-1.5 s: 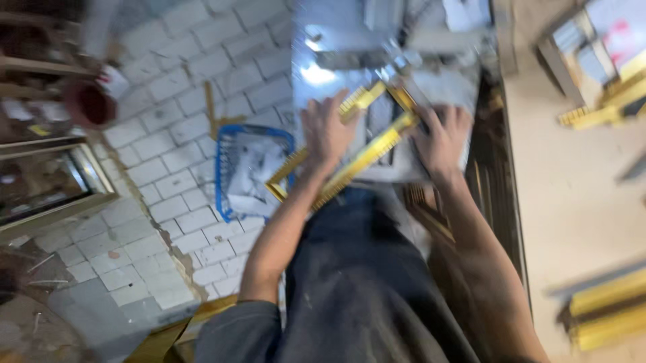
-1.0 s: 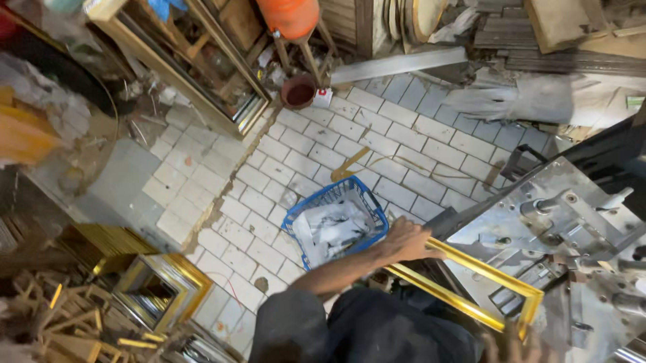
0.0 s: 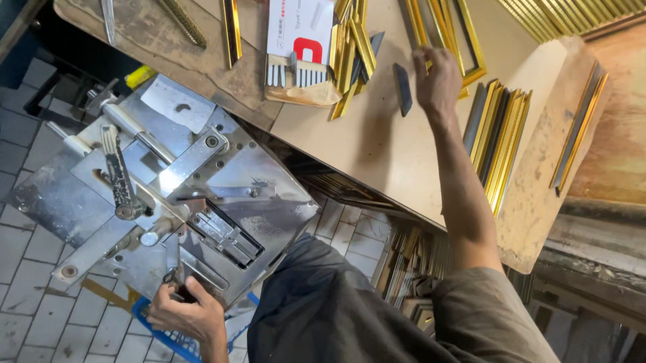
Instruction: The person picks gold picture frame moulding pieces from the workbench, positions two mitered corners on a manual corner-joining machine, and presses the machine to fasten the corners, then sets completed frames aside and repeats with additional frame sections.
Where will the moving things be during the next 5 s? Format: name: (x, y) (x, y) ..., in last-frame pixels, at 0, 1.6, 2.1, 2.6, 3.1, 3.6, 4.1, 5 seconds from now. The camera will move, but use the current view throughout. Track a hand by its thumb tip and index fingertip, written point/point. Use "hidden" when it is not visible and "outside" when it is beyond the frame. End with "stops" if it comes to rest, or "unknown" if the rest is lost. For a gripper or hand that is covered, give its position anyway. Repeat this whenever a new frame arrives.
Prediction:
gold rectangular frame: (432, 40) (440, 57) stops
long gold moulding strip: hidden (395, 228) (276, 203) (276, 203) (275, 207) (431, 64) (428, 86) (428, 86)
short gold moulding piece: hidden (206, 231) (197, 203) (201, 202) (197, 217) (288, 121) (402, 1) (402, 1)
short gold moulding piece: hidden hidden hidden hidden hidden hidden (374, 108) (213, 258)
left hand: (193, 276)/(175, 284) (213, 268)/(203, 262) (200, 234)/(180, 238) (199, 236)/(189, 244) (205, 241)/(192, 249) (185, 261)/(168, 249) (197, 261)/(174, 259) (222, 273)/(215, 261)
right hand: (414, 50)/(425, 38) (362, 207)/(349, 193) (242, 203)/(231, 193) (240, 201)/(234, 194) (284, 215)/(267, 192) (408, 109)/(421, 92) (364, 129)/(371, 126) (479, 142)/(485, 143)

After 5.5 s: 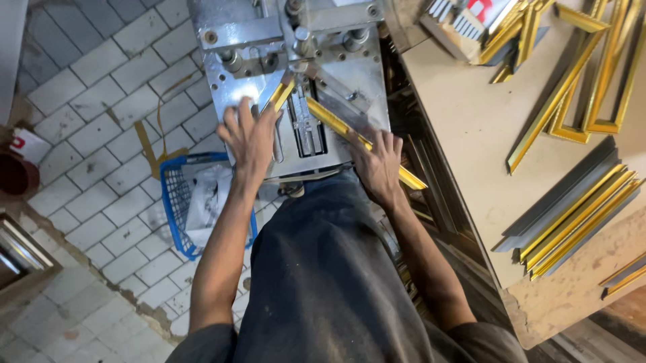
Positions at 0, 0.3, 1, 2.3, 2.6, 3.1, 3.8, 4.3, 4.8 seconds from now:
long gold moulding strip: (555, 101) (555, 101) (555, 101) (488, 107) (356, 111) (295, 175) (294, 164) (299, 152) (294, 179)
short gold moulding piece: (581, 19) (581, 19) (581, 19) (556, 29) (373, 9) (326, 99) (322, 93) (327, 88) (349, 118)
long gold moulding strip: (363, 142) (360, 121) (363, 125) (373, 185) (320, 209) (251, 159) (256, 142) (261, 141) (275, 138)
short gold moulding piece: (281, 96) (285, 95) (284, 97) (267, 182) (238, 214) (214, 231) (224, 210) (232, 208) (226, 195)
left hand: (279, 122)/(276, 110) (287, 108)/(275, 98) (288, 108)/(270, 97) (328, 168)/(343, 150) (299, 187)/(291, 183) (264, 173)/(246, 152) (290, 110)/(278, 94) (289, 99)/(279, 92) (238, 203)/(233, 199)
right hand: (355, 146)/(352, 132) (332, 109)/(331, 95) (330, 108)/(330, 96) (406, 152)/(406, 143) (332, 160)/(337, 144) (326, 149)/(331, 116) (327, 122)/(339, 97) (338, 111)/(345, 89) (326, 132)/(340, 111)

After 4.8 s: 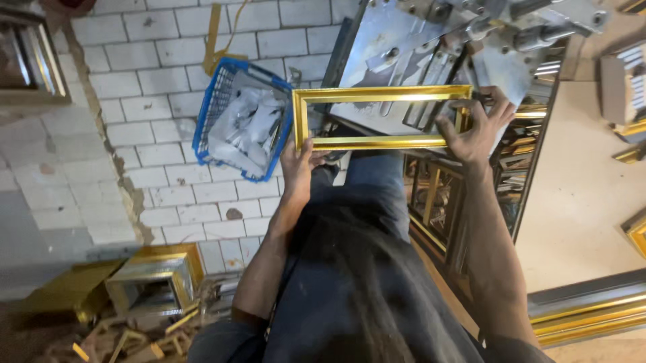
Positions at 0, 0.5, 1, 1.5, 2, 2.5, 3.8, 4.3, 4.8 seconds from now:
gold rectangular frame: (636, 234) (636, 234) (636, 234) (636, 234) (636, 234) (636, 234) (636, 234) outside outside
long gold moulding strip: (382, 143) (347, 139) (387, 93) (391, 83) (389, 85) (395, 128) hidden outside outside
short gold moulding piece: (464, 116) (372, 52) (317, 145) (317, 131) (327, 128) hidden hidden hidden hidden
long gold moulding strip: (382, 94) (388, 116) (394, 138) (388, 131) (392, 130) (346, 162) hidden hidden hidden
short gold moulding piece: (301, 121) (369, 105) (445, 87) (453, 76) (460, 81) (433, 145) hidden hidden hidden
left hand: (309, 135)/(302, 128) (318, 29)/(332, 27) (400, 97)/(407, 77) (414, 75)/(415, 58) (409, 73)/(410, 59) (336, 117)/(313, 105) (359, 123)/(355, 110) (352, 119)/(350, 105) (344, 120)/(341, 108)
right hand: (433, 117)/(456, 104) (466, 111)/(493, 79) (435, 115)/(460, 95) (436, 109)/(453, 90) (438, 109)/(455, 85) (392, 176)/(401, 155) outside outside outside

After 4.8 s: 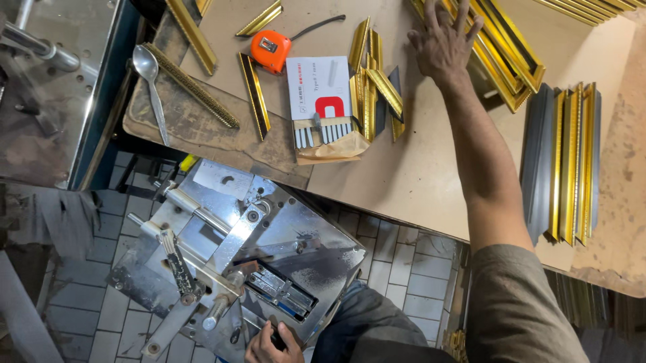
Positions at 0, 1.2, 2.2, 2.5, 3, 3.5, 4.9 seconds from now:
gold rectangular frame: (487, 58) (482, 79) stops
gold rectangular frame: (507, 42) (518, 77) stops
long gold moulding strip: (469, 55) (492, 68) hidden hidden hidden hidden hidden
long gold moulding strip: hidden hidden hidden hidden hidden (445, 172) (316, 230)
bunch of long gold and grey strips: (562, 163) (562, 163) (568, 157) (570, 156) (528, 166) (534, 168) (534, 168)
left hand: (279, 324)/(267, 324) (276, 321)/(267, 321) (268, 313)/(257, 313) (266, 311)/(256, 312) (263, 308)/(253, 309) (268, 307)/(261, 306) (274, 299)/(270, 298)
right hand: (406, 27)/outside (370, 109)/(374, 82) (519, 163)/(605, 143) (532, 160)/(599, 147) (544, 153)/(551, 157) (458, 172)/(460, 168) (363, 274)/(346, 256)

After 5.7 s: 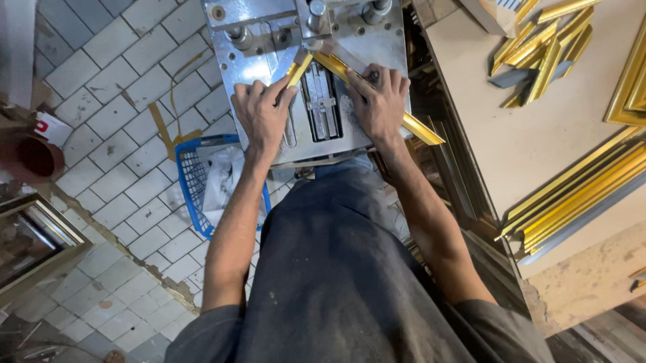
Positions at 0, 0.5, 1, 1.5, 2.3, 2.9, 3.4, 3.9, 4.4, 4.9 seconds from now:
long gold moulding strip: (378, 98) (382, 107) (373, 111) (373, 107) (373, 107) (373, 107) (373, 107) (375, 123) (364, 130) (362, 124)
short gold moulding piece: (297, 69) (296, 76) (288, 91) (290, 85) (290, 85) (290, 85) (290, 85) (297, 109) (302, 102) (301, 102)
long gold moulding strip: hidden hidden hidden hidden (601, 167) (577, 186) (460, 131) (405, 137) (385, 107) (377, 105)
short gold moulding piece: hidden hidden hidden (546, 83) (298, 126) (273, 142) (277, 139) (286, 106) (295, 69) (296, 73)
left hand: (299, 88)/(288, 75) (291, 93)/(287, 85) (287, 106)/(270, 97) (272, 98)/(255, 82) (312, 137)/(298, 119) (287, 156)/(273, 147) (278, 156)/(270, 141) (278, 133)/(274, 122) (292, 93)/(286, 77) (295, 91)/(283, 83)
right hand: (345, 87)/(347, 71) (351, 90)/(347, 74) (395, 95)/(413, 69) (544, 85)/(552, 90) (565, 171)/(602, 178) (575, 188)/(589, 189) (440, 127)/(437, 105) (365, 122)/(355, 102) (364, 108)/(363, 92) (346, 93)/(347, 80)

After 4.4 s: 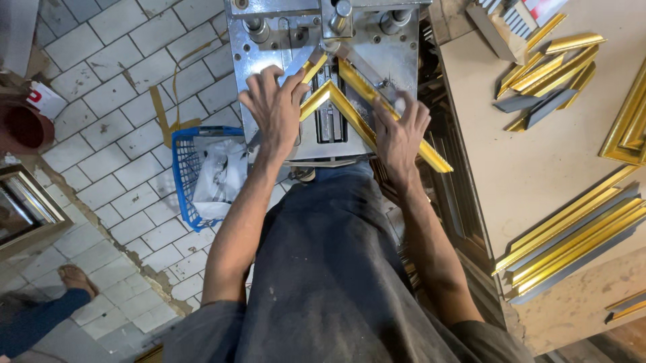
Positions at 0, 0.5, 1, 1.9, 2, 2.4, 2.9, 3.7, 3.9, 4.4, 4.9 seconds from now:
long gold moulding strip: (373, 136) (372, 130) (376, 126) (270, 132) (269, 121) (275, 113) (275, 117) (295, 95) (227, 118) (298, 172) (311, 160)
short gold moulding piece: (314, 102) (313, 102) (314, 98) (212, 199) (216, 188) (229, 184) (233, 186) (266, 127) (209, 121) (350, 103) (343, 83)
long gold moulding strip: (396, 116) (389, 113) (389, 112) (330, 165) (317, 163) (313, 143) (317, 145) (320, 137) (264, 156) (264, 147) (274, 133)
short gold moulding piece: (313, 69) (313, 72) (312, 71) (368, 82) (368, 90) (345, 67) (348, 78) (363, 99) (305, 130) (228, 206) (238, 201)
left hand: (306, 91)/(302, 75) (309, 90)/(299, 81) (306, 87)/(299, 79) (265, 151)/(265, 128) (271, 138)/(270, 115) (303, 98)/(297, 80) (307, 95)/(302, 79) (259, 157)/(258, 149) (213, 175)/(214, 160) (335, 88)/(335, 82) (286, 117)/(287, 106)
right hand: (375, 115)/(376, 99) (359, 98)/(362, 86) (359, 92)/(360, 76) (365, 134)/(361, 116) (361, 140)/(362, 107) (351, 95)/(350, 82) (357, 107)/(371, 89) (357, 91)/(368, 52) (351, 94)/(359, 70) (347, 120)/(361, 76) (343, 122)/(349, 99)

